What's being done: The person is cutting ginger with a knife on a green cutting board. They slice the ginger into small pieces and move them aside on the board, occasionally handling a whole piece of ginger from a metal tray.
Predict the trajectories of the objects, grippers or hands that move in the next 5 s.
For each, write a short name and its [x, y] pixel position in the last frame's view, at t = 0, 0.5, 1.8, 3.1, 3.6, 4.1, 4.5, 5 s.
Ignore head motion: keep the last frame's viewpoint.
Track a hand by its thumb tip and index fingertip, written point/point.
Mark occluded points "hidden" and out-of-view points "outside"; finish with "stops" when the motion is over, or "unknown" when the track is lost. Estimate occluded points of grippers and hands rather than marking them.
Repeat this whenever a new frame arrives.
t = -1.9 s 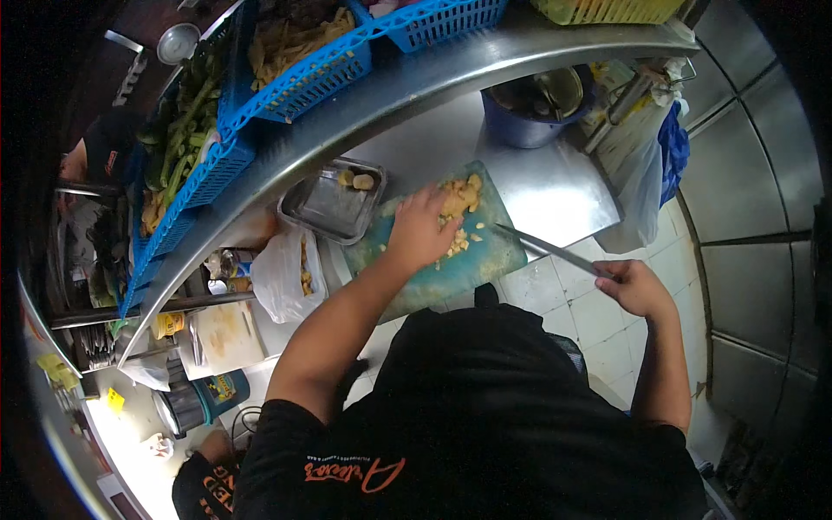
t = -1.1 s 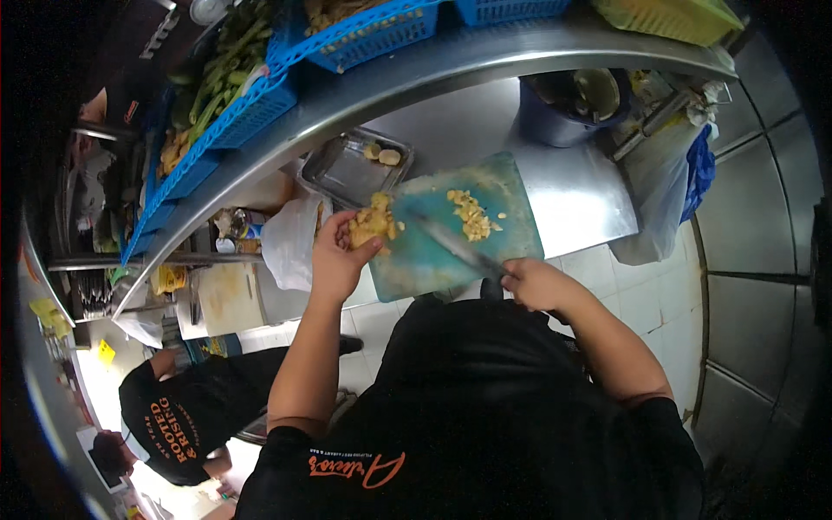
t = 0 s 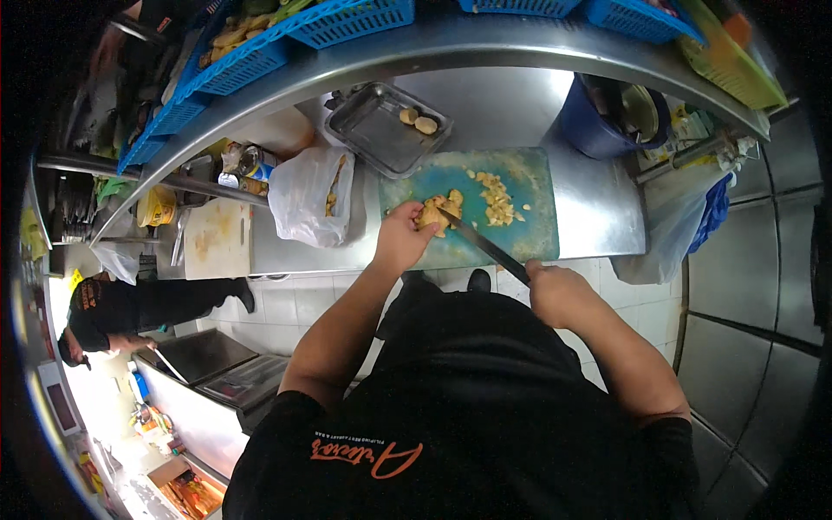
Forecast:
large kitchen knife: [490, 247] [469, 234] [453, 225] [447, 226] [455, 232] [498, 238] [447, 243] [477, 235]
large ginger piece: [433, 216] [433, 215] [449, 220] [436, 227] [439, 243] [441, 244] [447, 229] [443, 233]
knobby ginger chunk: [451, 204] [451, 202] [470, 195] stops
left hand: [436, 222]/[420, 204] [436, 222]/[421, 208] [452, 226]/[456, 213] [448, 233]/[444, 215] [441, 235]/[443, 218] [442, 248]/[438, 227] [450, 241]/[439, 214] [452, 241]/[443, 215]
right hand: [545, 287]/[538, 271] [513, 270]/[510, 260] [502, 268]/[494, 241] [502, 265]/[493, 242] [509, 267]/[499, 246] [535, 268]/[530, 251] [505, 271]/[496, 247] [524, 266]/[516, 249]

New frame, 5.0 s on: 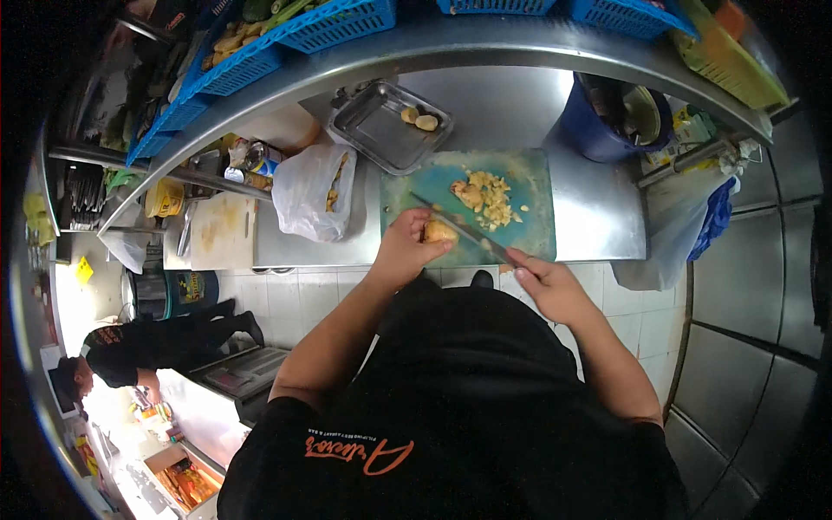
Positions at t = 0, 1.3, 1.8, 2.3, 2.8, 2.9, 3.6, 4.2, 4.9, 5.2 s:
large kitchen knife: [473, 234] [464, 232] [508, 231] [453, 234] [497, 229] [475, 228] [475, 229] [439, 241] [426, 235] [472, 256]
large ginger piece: [439, 231] [429, 225] [429, 230] [441, 229] [433, 228] [437, 228] [436, 225] [439, 226] [436, 223] [434, 250]
left hand: [448, 239]/[441, 214] [433, 236]/[433, 210] [420, 236]/[430, 211] [429, 234]/[442, 216] [426, 230]/[436, 210] [433, 231]/[439, 209] [443, 234]/[439, 207] [441, 247]/[444, 226] [441, 241]/[441, 226] [437, 249]/[435, 250]
right hand: [519, 267]/[513, 249] [511, 268]/[504, 249] [542, 265]/[536, 247] [505, 265]/[497, 242] [530, 263]/[527, 246] [520, 265]/[515, 246] [523, 265]/[517, 245] [497, 269]/[487, 246] [486, 263]/[478, 240] [514, 280]/[508, 257]

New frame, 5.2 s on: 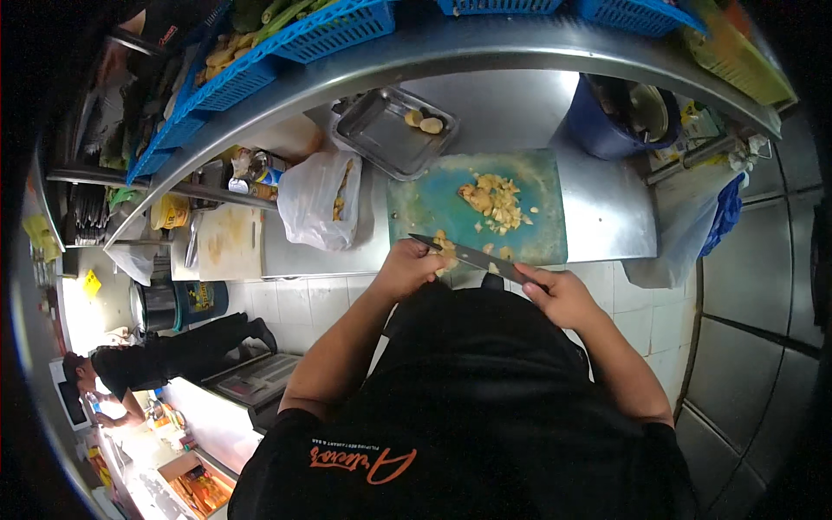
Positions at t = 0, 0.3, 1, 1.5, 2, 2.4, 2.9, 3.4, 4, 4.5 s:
large kitchen knife: [481, 260] [444, 244] [459, 230] [496, 240] [468, 250] [464, 234] [431, 239] [451, 236] [457, 232] [427, 236]
large ginger piece: [442, 256] [450, 265] [432, 232] [438, 242] [434, 252] [438, 251] [446, 235] [442, 245] [432, 246] [436, 225]
left hand: [444, 254]/[443, 256] [452, 251]/[452, 250] [437, 236]/[440, 219] [433, 243]/[443, 233] [436, 246]/[440, 245] [437, 252]/[446, 248] [439, 241]/[448, 227] [432, 235]/[447, 224] [424, 238]/[444, 235] [424, 232]/[437, 222]
right hand: [524, 283]/[517, 259] [498, 271]/[492, 247] [506, 259]/[499, 237] [534, 269]/[529, 252] [515, 275]/[506, 253] [506, 258]/[499, 242] [491, 268]/[482, 243] [505, 266]/[496, 244] [501, 266]/[495, 243] [486, 269]/[478, 243]

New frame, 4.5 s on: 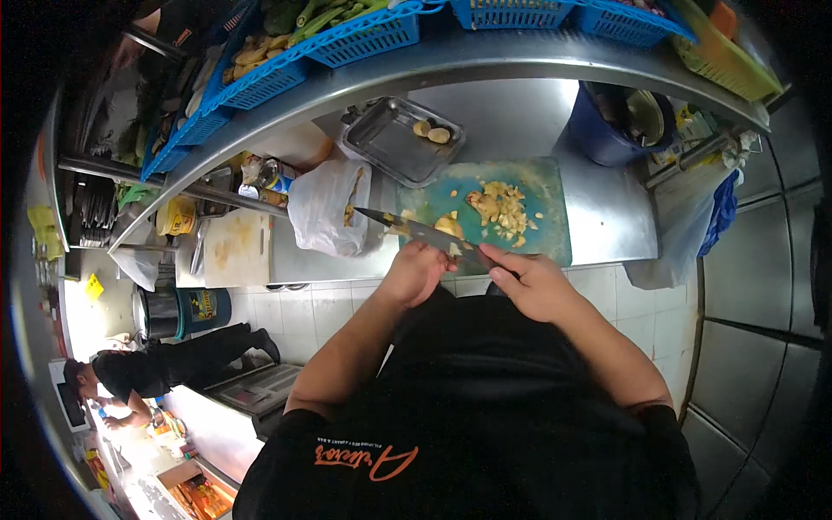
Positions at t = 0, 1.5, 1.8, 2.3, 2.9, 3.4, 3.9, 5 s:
large kitchen knife: [439, 240] [496, 234] [440, 236] [481, 232] [487, 241] [490, 227] [491, 229] [502, 236]
large ginger piece: [447, 230] [442, 239] [444, 242] [444, 246] [444, 251] [440, 242] stops
left hand: [436, 236]/[449, 228] [442, 243]/[448, 231] [445, 253]/[441, 230] [450, 255]/[449, 237] [448, 261]/[447, 243] [436, 247]/[445, 227] [431, 242]/[446, 227] [426, 234]/[440, 223]
right hand: [497, 271]/[489, 247] [523, 260]/[519, 242] [501, 262]/[491, 240] [521, 262]/[515, 243] [522, 268]/[517, 251] [520, 258]/[514, 239] [526, 259]/[521, 244] [527, 263]/[523, 244]

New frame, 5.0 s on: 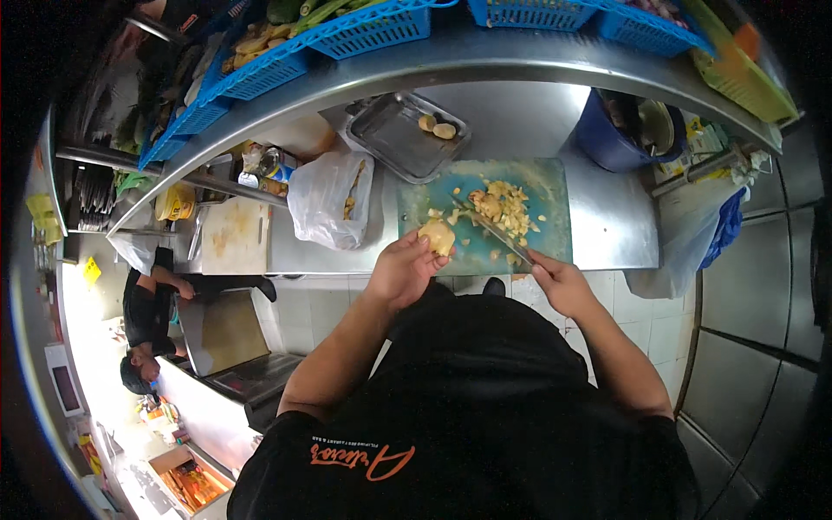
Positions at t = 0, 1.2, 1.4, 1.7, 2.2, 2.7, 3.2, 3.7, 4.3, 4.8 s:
large kitchen knife: [502, 237] [476, 233] [443, 241] [508, 233] [503, 226] [489, 221] [482, 218] [470, 234] [473, 229] [492, 239]
large ginger piece: [437, 237] [438, 235] [443, 226] [438, 236] [446, 240] [446, 239] [455, 232] [452, 238] [456, 234] [445, 243]
left hand: [425, 232]/[440, 222] [429, 235]/[439, 218] [434, 234]/[443, 219] [428, 235]/[441, 217] [432, 238]/[450, 218] [430, 234]/[450, 215] [464, 246]/[456, 213] [468, 245]/[460, 213] [464, 243]/[463, 218] [448, 249]/[452, 236]
right hand: [526, 265]/[523, 245] [518, 268]/[513, 249] [499, 271]/[493, 246] [539, 265]/[535, 245] [529, 259]/[526, 241] [523, 256]/[519, 235] [525, 261]/[520, 237] [525, 269]/[517, 245] [519, 270]/[509, 248] [530, 272]/[525, 253]

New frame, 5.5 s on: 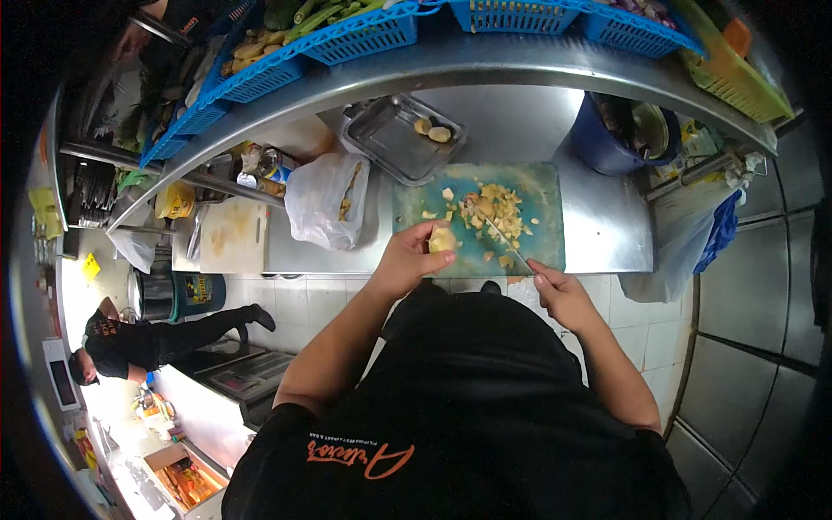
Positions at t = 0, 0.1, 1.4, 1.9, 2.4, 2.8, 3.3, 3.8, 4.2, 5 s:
large kitchen knife: [510, 243] [510, 242] [529, 234] [454, 235] [482, 238] [499, 247] [456, 226] [506, 231] [516, 236] [529, 234]
large ginger piece: [442, 240] [442, 238] [436, 223] [442, 225] [432, 232] [430, 236] [442, 232] [437, 217] [435, 211] [414, 138]
left hand: [453, 252]/[452, 223] [454, 253]/[451, 221] [431, 219]/[440, 210] [443, 229]/[446, 215] [433, 232]/[434, 213] [432, 236]/[428, 220] [437, 222]/[443, 206] [421, 208]/[441, 198] [406, 194]/[446, 204] [457, 183]/[446, 154]
right hand: [535, 273]/[528, 262] [534, 272]/[527, 262] [552, 267]/[548, 255] [506, 276]/[501, 253] [518, 280]/[513, 260] [523, 276]/[522, 262] [501, 267]/[497, 246] [533, 273]/[532, 259] [540, 275]/[540, 260] [553, 275]/[561, 257]

